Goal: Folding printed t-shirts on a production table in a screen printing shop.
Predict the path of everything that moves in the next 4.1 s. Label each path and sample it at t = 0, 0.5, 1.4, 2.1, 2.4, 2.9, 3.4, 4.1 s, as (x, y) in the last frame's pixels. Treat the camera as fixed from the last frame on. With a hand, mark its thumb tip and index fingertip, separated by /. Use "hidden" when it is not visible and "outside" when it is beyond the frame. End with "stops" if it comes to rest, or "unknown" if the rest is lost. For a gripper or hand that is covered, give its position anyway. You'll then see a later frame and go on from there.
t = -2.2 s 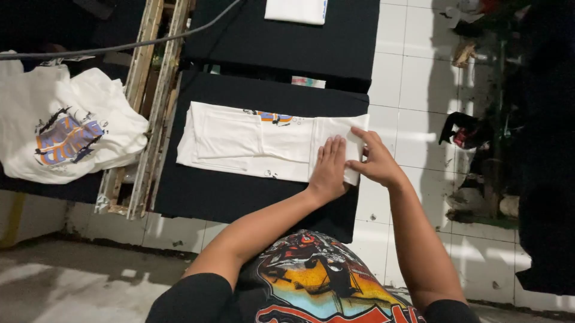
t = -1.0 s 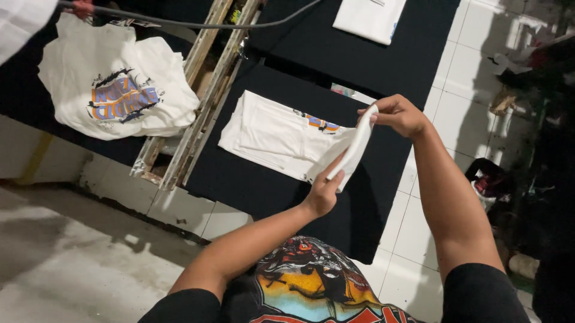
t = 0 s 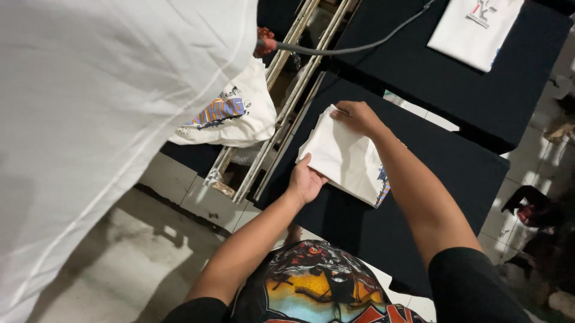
white printed t-shirt: (346, 157) (353, 157) (354, 158) (360, 159) (358, 160) (351, 158) (355, 159) (366, 165)
left hand: (309, 150)/(321, 151) (306, 155)/(309, 156) (352, 168)/(349, 147) (356, 167)/(361, 142) (348, 168)/(354, 140) (382, 218)/(395, 183) (380, 224)/(386, 197) (383, 214)/(378, 205)
right hand: (334, 112)/(335, 114) (334, 115)/(339, 115) (394, 141)/(397, 138) (366, 188)/(386, 156) (354, 201)/(370, 165) (403, 144)/(409, 142) (397, 174)/(398, 152) (397, 214)/(388, 202)

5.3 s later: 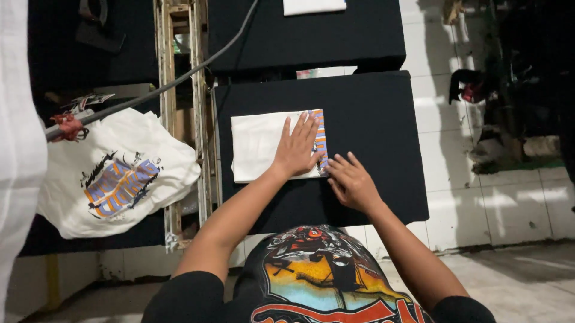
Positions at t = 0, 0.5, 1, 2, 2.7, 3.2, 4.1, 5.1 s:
left hand: (326, 152)/(318, 121) (302, 166)/(287, 129) (289, 174)/(278, 135) (283, 153)/(268, 122) (271, 161)/(242, 125) (294, 164)/(272, 125) (275, 153)/(260, 124) (263, 149)/(244, 121)
right hand: (327, 180)/(325, 168) (334, 167)/(337, 157) (317, 177)/(320, 178) (283, 157)/(289, 124) (280, 167)/(290, 123) (288, 141)/(282, 117) (288, 193)/(281, 174) (258, 165)/(267, 129)

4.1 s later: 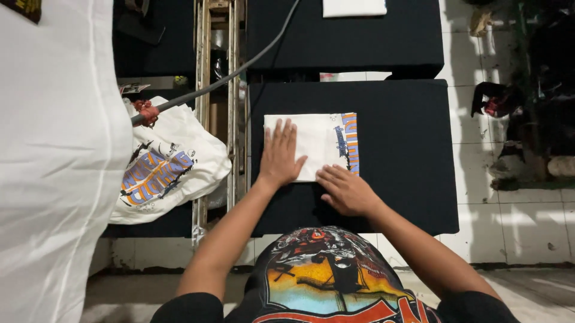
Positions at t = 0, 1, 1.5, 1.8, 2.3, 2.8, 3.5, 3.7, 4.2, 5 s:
left hand: (308, 156)/(295, 126) (296, 151)/(279, 121) (291, 159)/(271, 129) (283, 150)/(276, 138) (302, 186)/(282, 155) (302, 185)/(282, 154) (302, 186)/(283, 159) (302, 192)/(282, 164) (262, 176)/(262, 167) (271, 142)/(280, 134)
right hand: (319, 196)/(314, 177) (291, 166)/(302, 131) (290, 168)/(301, 131) (290, 167)/(302, 132) (280, 133)/(281, 126) (321, 97)/(325, 60) (281, 156)/(276, 130) (274, 149)/(266, 125) (289, 188)/(281, 173) (278, 189)/(277, 187)

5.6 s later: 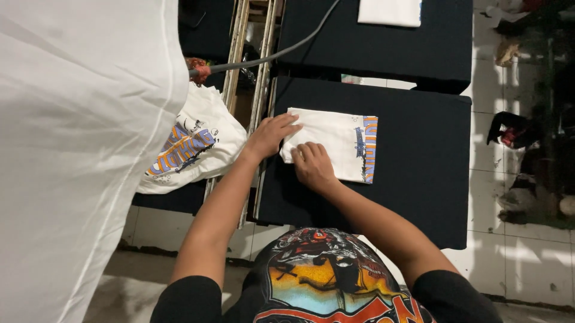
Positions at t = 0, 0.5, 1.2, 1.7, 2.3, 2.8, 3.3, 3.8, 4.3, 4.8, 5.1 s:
white printed t-shirt: (330, 145) (336, 143) (382, 141) (412, 178) (386, 162) stops
left hand: (281, 135)/(302, 127) (293, 129)/(305, 116) (356, 130)/(360, 120) (403, 131)/(392, 134) (379, 99)/(373, 99) (364, 121)/(356, 117) (362, 118)/(356, 116) (364, 116)/(356, 113) (365, 127)/(355, 123) (360, 154)/(352, 144) (359, 163)/(350, 153)
right hand: (295, 156)/(293, 150) (313, 149)/(310, 141) (418, 140)/(413, 137) (457, 148)/(449, 151) (424, 130)/(430, 126) (424, 131)/(429, 126) (430, 128)/(430, 129) (425, 129)/(434, 125) (422, 143)/(433, 135) (419, 160)/(430, 149) (417, 170)/(429, 158)

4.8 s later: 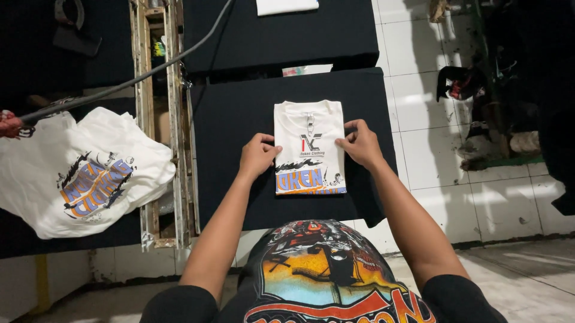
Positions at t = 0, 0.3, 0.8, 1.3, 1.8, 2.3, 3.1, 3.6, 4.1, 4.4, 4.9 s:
left hand: (279, 149)/(272, 140) (280, 158)/(272, 150) (283, 172)/(272, 165) (311, 178)/(296, 159) (318, 181)/(301, 155) (313, 162)/(300, 132) (300, 151)/(281, 118) (303, 190)/(291, 156) (310, 198)/(309, 184) (316, 195)/(312, 183) (327, 192)/(319, 182)
right hand: (338, 141)/(348, 127) (338, 151)/(348, 137) (325, 184)/(328, 161) (330, 192)/(331, 165) (320, 202)/(322, 175) (313, 190)/(318, 168) (309, 140)/(330, 114) (305, 182)/(332, 157) (335, 165)/(346, 157) (331, 183)/(346, 182) (336, 177)/(341, 175)

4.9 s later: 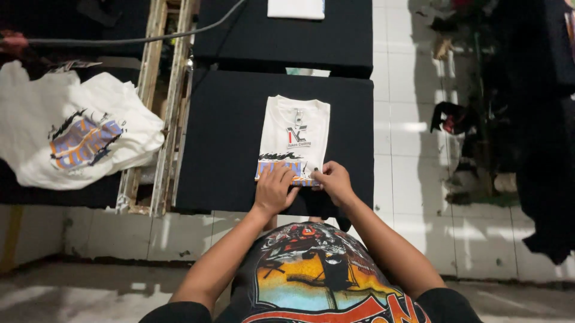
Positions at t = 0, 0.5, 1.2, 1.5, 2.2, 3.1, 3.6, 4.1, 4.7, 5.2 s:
white printed t-shirt: (294, 142) (298, 135) (314, 142) (364, 157) (559, 159) outside outside outside outside outside
left hand: (301, 186)/(295, 174) (287, 162)/(296, 159) (310, 179)/(311, 177) (352, 183)/(369, 175) (565, 177)/outside outside outside outside outside outside
right hand: (312, 174)/(318, 173) (340, 144)/(309, 149) (332, 133)/(306, 126) (392, 166)/(368, 151) outside/(553, 191) unknown

